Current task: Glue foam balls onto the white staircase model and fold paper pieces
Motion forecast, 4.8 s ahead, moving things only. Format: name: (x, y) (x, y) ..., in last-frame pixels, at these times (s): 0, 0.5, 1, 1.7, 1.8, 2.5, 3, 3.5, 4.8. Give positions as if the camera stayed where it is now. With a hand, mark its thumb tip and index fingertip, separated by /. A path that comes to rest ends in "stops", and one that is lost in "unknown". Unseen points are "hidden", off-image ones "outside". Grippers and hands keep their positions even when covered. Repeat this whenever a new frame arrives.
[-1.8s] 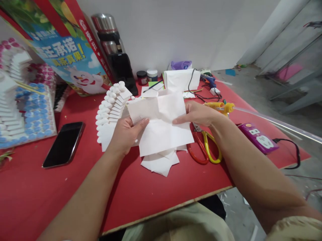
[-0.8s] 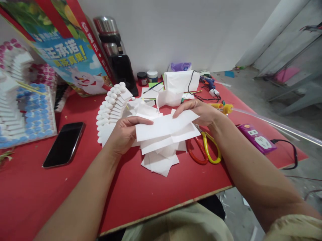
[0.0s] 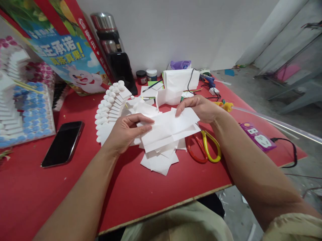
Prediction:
white paper sheet: (169, 129) (163, 123) (160, 118) (161, 116) (161, 116) (160, 114) (166, 116) (167, 118) (153, 140)
left hand: (154, 127)/(153, 120) (148, 120)/(142, 118) (145, 116)/(140, 104) (142, 119)/(150, 115) (146, 118)/(149, 116) (150, 119)/(146, 112) (146, 125)/(149, 121) (154, 124)/(151, 127) (165, 136)/(165, 142)
right hand: (179, 116)/(177, 115) (181, 109)/(175, 108) (172, 109)/(171, 99) (175, 105)/(170, 107) (174, 107)/(170, 108) (174, 111)/(172, 105) (185, 110)/(181, 106) (181, 105)/(181, 107) (166, 121)/(163, 121)

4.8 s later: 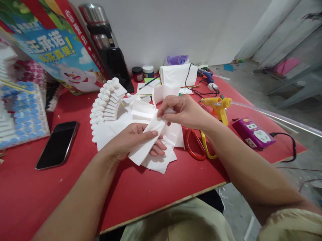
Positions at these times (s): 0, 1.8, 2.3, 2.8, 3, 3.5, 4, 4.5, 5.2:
white paper sheet: (149, 139) (149, 115) (156, 120) (156, 121) (156, 121) (155, 123) (146, 124) (145, 122) (135, 118)
red and yellow scissors: (199, 139) hidden hidden (177, 142) (176, 141) (178, 140) (205, 126) (214, 118) (214, 118)
left hand: (162, 134)/(162, 140) (150, 124)/(159, 123) (157, 129)/(165, 133) (156, 130)/(166, 135) (157, 130)/(166, 135) (156, 130)/(165, 132) (148, 116)/(156, 111) (140, 114)/(153, 106) (124, 107)/(149, 103)

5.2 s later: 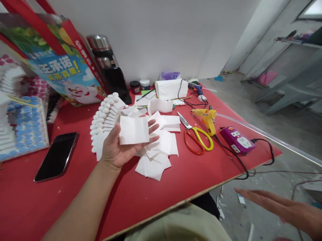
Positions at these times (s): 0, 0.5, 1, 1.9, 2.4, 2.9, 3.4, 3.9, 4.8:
white paper sheet: (134, 130) (145, 137) (151, 133) (151, 123) (153, 132) (150, 140) (129, 127) (132, 129) (158, 148)
white paper piece: hidden hidden hidden hidden hidden hidden (159, 139) (163, 126) (161, 143)
left hand: (124, 121)/(146, 116) (138, 129)/(153, 123) (137, 126)/(147, 118) (140, 123)/(140, 115) (141, 127)/(136, 124) (143, 124)/(152, 121) (115, 117)/(126, 108) (121, 118)/(135, 114) (148, 126)/(163, 124)

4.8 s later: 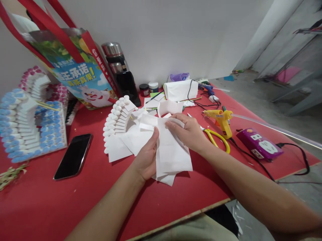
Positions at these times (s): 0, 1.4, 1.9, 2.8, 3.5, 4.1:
white paper sheet: (170, 151) (147, 133) (144, 132) (150, 137) (159, 144) (160, 142)
creased white paper piece: (165, 123) (165, 123) (164, 125) (178, 128) (158, 140) (160, 140)
left hand: (160, 127)/(174, 125) (142, 121)/(153, 114) (139, 121)/(145, 111) (147, 126)/(156, 122) (155, 129)/(168, 126) (148, 123)/(165, 124)
right hand: (167, 123)/(167, 126) (184, 117)/(181, 110) (169, 132)/(168, 130) (180, 111)/(179, 98) (166, 136)/(156, 126) (167, 135)/(157, 128)

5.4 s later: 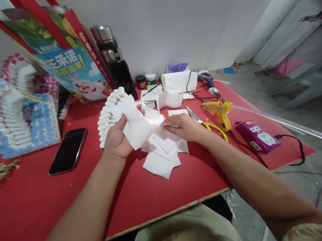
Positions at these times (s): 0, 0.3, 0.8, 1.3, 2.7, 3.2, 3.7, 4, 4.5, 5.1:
white paper sheet: (134, 123) (148, 129) (164, 149) (165, 145) (153, 131) (153, 132) (154, 134) (154, 134) (153, 136) (158, 142)
white paper piece: (160, 133) (180, 138) (165, 143) (165, 141) hidden hidden hidden hidden hidden hidden
folded white paper piece: (178, 112) (178, 112) (178, 112) (178, 112) (174, 112) (175, 113) (173, 108) (172, 109) (167, 104) (165, 121)
left hand: (126, 113)/(131, 105) (146, 120)/(155, 115) (159, 124)/(176, 126) (167, 130)/(174, 128) (149, 119)/(161, 116) (150, 120)/(161, 119) (151, 121)/(162, 119) (151, 122)/(161, 120) (151, 122)/(161, 120) (156, 125)/(163, 121)
right hand: (167, 128)/(160, 127) (178, 119)/(177, 118) (164, 131)/(167, 131) (162, 128)/(167, 129) (180, 112)/(175, 111) (183, 116)/(177, 120) (190, 101)/(187, 99) (176, 121)/(172, 119) (176, 109)/(170, 100) (176, 102)/(169, 95)

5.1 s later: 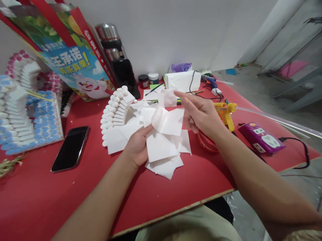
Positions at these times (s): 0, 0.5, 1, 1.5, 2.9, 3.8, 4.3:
white paper sheet: (160, 142) (163, 156) (161, 146) (166, 137) (164, 145) (160, 144) (162, 134)
folded white paper piece: (169, 120) (176, 133) (171, 131) (166, 135) hidden hidden hidden
curled white paper piece: (170, 98) (170, 98) (170, 98) (170, 98) (163, 112) (164, 122) (161, 131)
left hand: (159, 124)/(166, 120) (167, 133)/(172, 130) (158, 122)/(169, 121) (151, 117)/(169, 116) (156, 123)/(170, 123) (148, 119)/(162, 116) (143, 116)/(165, 114)
right hand: (180, 101)/(173, 95) (168, 122)/(164, 114) (170, 108)/(173, 114) (169, 114)/(170, 120) (171, 105)/(179, 109) (162, 111)/(164, 114) (161, 119)/(163, 124)

